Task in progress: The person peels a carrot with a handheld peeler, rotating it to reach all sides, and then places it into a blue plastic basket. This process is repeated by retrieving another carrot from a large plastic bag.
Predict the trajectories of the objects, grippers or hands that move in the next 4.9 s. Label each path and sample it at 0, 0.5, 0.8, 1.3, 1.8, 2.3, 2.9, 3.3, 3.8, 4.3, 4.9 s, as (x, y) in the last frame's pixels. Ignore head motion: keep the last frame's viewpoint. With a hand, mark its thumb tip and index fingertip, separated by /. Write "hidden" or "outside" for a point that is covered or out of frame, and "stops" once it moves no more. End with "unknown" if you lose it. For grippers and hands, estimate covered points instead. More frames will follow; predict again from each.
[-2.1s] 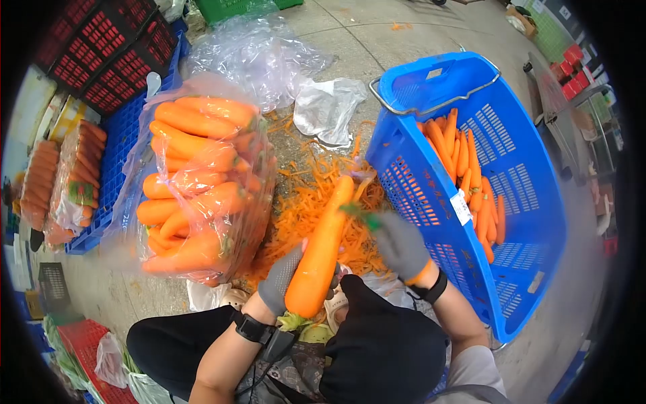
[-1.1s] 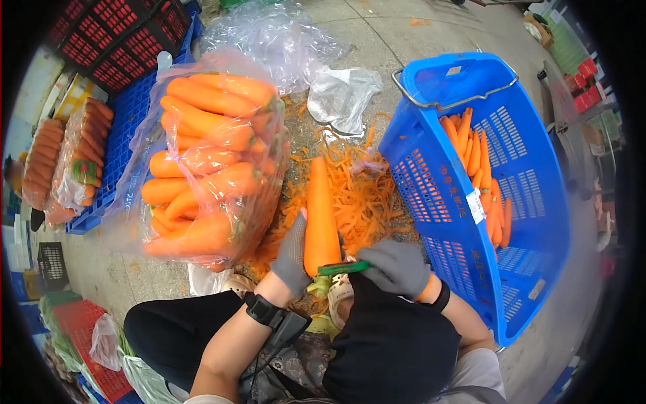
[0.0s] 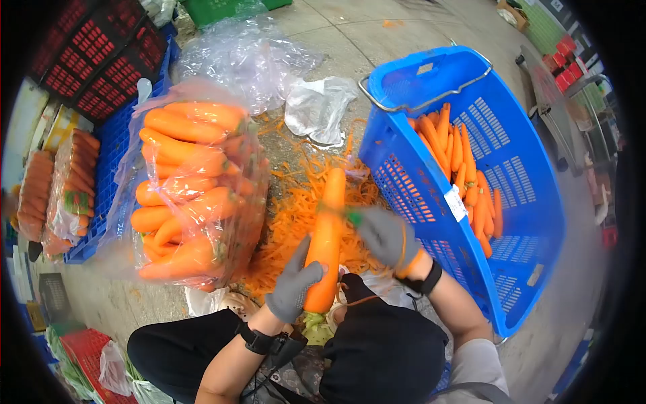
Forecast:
green handheld peeler: (343, 213) (321, 274) (361, 187) (337, 264) (348, 202) (344, 180) (352, 188) (353, 180) (316, 278) (371, 168) (355, 176)
large carrot with green stem: (325, 242) (308, 219) (321, 230) (314, 230) (314, 231) (322, 239) (319, 233) (322, 233) (314, 228) (297, 265) (274, 278)
left hand: (314, 249)/(328, 242) (283, 218)/(317, 222) (293, 231)/(325, 233) (289, 228)/(323, 235) (288, 229)/(321, 235) (292, 234)/(322, 240) (292, 232)/(324, 235) (296, 234)/(321, 233) (292, 229)/(313, 227) (284, 276)/(317, 273) (268, 280)/(305, 286)
right hand: (363, 222)/(357, 207) (342, 275)/(334, 258) (369, 221)/(371, 206) (359, 255)/(357, 242) (362, 225)/(358, 210) (359, 215)/(358, 202) (367, 213)/(364, 199) (366, 206)/(363, 191) (348, 272)/(339, 261) (381, 198)/(381, 188) (371, 205)/(370, 193)

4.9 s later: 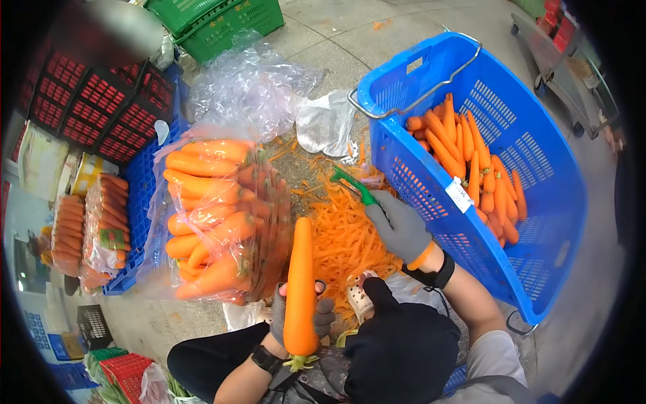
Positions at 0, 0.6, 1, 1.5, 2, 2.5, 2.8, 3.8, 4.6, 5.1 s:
green handheld peeler: (353, 186) (352, 210) (358, 219) (356, 225) (366, 162) (349, 250) (377, 171) (362, 191) (351, 219) (344, 247)
large carrot with green stem: (301, 288) (497, 153) (485, 191) stops
large tapered carrot: (212, 280) (212, 280) (220, 275) (141, 264) (350, 222) (341, 226) (339, 237) (338, 251) (337, 248) (333, 241)
left hand: (286, 287)/(319, 290) (439, 232)/(443, 195) (202, 274)/(198, 252) (154, 290)/(118, 250) (356, 272)/(334, 228) (318, 239)/(347, 239) (318, 251)/(348, 248) (309, 246)/(341, 251) (312, 245)/(342, 246) (310, 239)/(337, 243)
right hand: (371, 210)/(370, 199) (376, 218)/(375, 211) (371, 238)/(372, 238) (364, 247)/(360, 245) (379, 209)/(367, 193) (368, 263)/(363, 249) (385, 197)/(385, 186) (374, 222)/(374, 210) (367, 227)/(365, 215) (359, 255)/(354, 243)

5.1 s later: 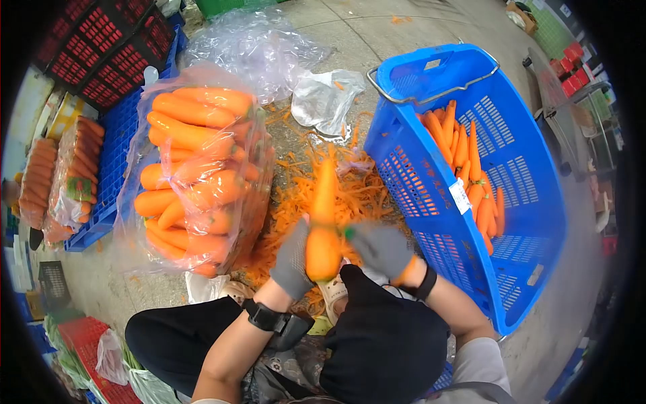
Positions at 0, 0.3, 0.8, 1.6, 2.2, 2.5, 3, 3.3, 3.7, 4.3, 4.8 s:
green handheld peeler: (335, 228) (352, 240) (330, 259) (357, 155) (362, 148) (340, 211) (347, 190) (351, 176) (333, 273) (359, 182) (371, 162)
large tapered carrot: (323, 220) (313, 220) (316, 221) (327, 237) (326, 235) (326, 227) (306, 219) (330, 240) (318, 222) (336, 242) (337, 244)
left hand: (302, 214)/(329, 222) (297, 212)/(328, 219) (294, 214)/(327, 222) (301, 218)/(334, 226) (304, 216)/(331, 222) (303, 211)/(332, 215) (283, 207)/(319, 217) (307, 223)/(335, 231) (295, 206)/(328, 212) (317, 226)/(345, 232) (318, 229)/(346, 240)
right hand: (351, 239)/(347, 225) (363, 241)/(358, 232) (359, 239)/(357, 226) (369, 186)/(368, 174) (372, 185)/(370, 176) (360, 222)/(356, 211) (361, 226)/(361, 218) (365, 202)/(367, 194) (350, 272)/(348, 259) (374, 210)/(376, 202) (383, 193)/(383, 185)

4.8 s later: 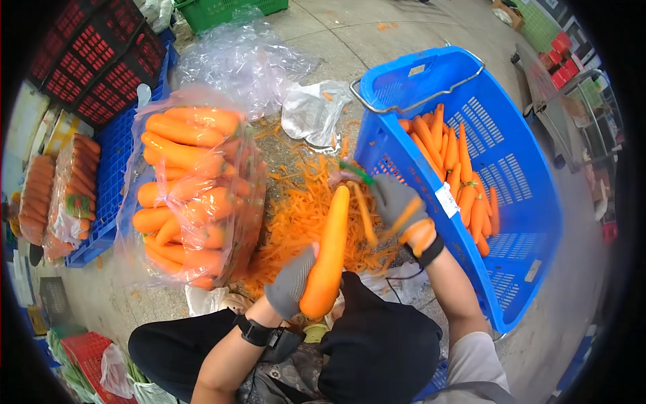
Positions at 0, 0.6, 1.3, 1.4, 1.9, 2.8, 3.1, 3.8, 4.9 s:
green handheld peeler: (357, 173) (321, 275) (323, 270) (337, 207) (351, 155) (321, 274) (317, 277) (337, 163) (320, 269)
large tapered carrot: (327, 254) (306, 232) (303, 233) (310, 238) (328, 243) (307, 230) (301, 224) (328, 244) (301, 222)
left hand: (308, 240)/(336, 249) (285, 222)/(314, 227) (282, 222)/(315, 229) (286, 226)/(320, 233) (306, 240)/(334, 241) (287, 225)/(316, 221) (281, 222)/(313, 222) (304, 240)/(330, 246) (276, 219)/(310, 225)
right hand: (370, 202)/(370, 194) (340, 273)/(335, 260) (341, 270)/(336, 256) (353, 233)/(353, 219) (367, 178)/(365, 172) (341, 273)/(333, 261) (339, 259)/(332, 245) (357, 181)/(356, 170) (340, 257)/(332, 242)

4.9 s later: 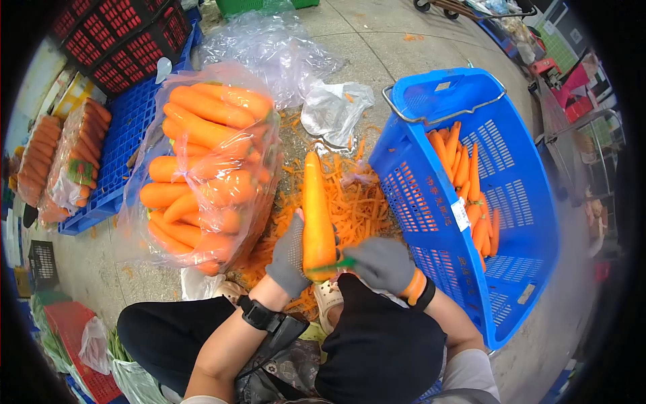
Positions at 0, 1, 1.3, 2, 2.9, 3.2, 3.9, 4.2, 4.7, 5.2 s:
green handheld peeler: (333, 267) (359, 170) (357, 200) (367, 204) (374, 370) (326, 371) (404, 214) (350, 260) (377, 156) (347, 201)
large tapered carrot: (317, 217) (318, 241) (304, 260) hidden (451, 147) stops
large slightly curved carrot: (189, 168) (189, 168) (189, 168) (203, 169) (332, 290) (332, 309) (327, 314) (343, 227) (329, 231) (328, 227)
left hand: (297, 211)/(328, 221) (311, 231)/(340, 247) (306, 243)/(337, 251) (178, 185)/(177, 156) (292, 286)/(350, 294) (304, 319)/(348, 322) (284, 318)/(335, 322) (308, 225)/(357, 237) (305, 222)/(338, 235) (308, 210)/(338, 222)
right hand: (355, 257)/(349, 240) (381, 197)/(379, 182) (392, 213)/(391, 200) (376, 227)/(376, 220) (413, 376)/(418, 359) (361, 379)/(358, 364) (427, 263)/(427, 235) (388, 272)/(377, 252) (384, 199)/(386, 190) (366, 231)/(364, 218)

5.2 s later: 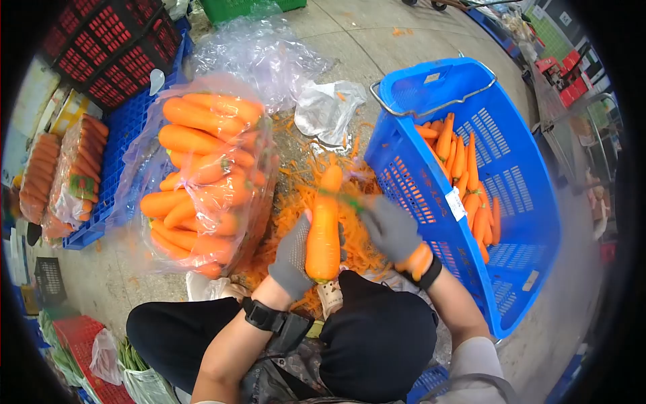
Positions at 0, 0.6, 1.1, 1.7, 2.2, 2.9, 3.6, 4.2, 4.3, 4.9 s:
green handheld peeler: (341, 198) (344, 239) (334, 251) (376, 166) (341, 189) (350, 172) (345, 246) (355, 225) (337, 259) (334, 261)
large slightly curved carrot: (324, 224) (316, 224) (324, 220) (345, 239) (332, 235) (335, 233) (326, 217) (322, 217) stops
left hand: (302, 209)/(333, 218) (297, 208)/(326, 217) (306, 209)/(336, 221) (327, 223)/(347, 229) (315, 216)/(337, 223) (313, 221)/(339, 226) (312, 210)/(338, 221) (305, 209)/(331, 215) (306, 209)/(332, 216) (302, 203)/(330, 210)
right hand: (361, 227)/(359, 213) (360, 245)/(356, 234) (357, 248)/(352, 236) (389, 191)/(387, 178) (360, 215)/(357, 200) (363, 196)/(364, 186) (367, 249)/(363, 235) (370, 232)/(366, 220) (357, 259)/(354, 248) (358, 259)/(352, 248)

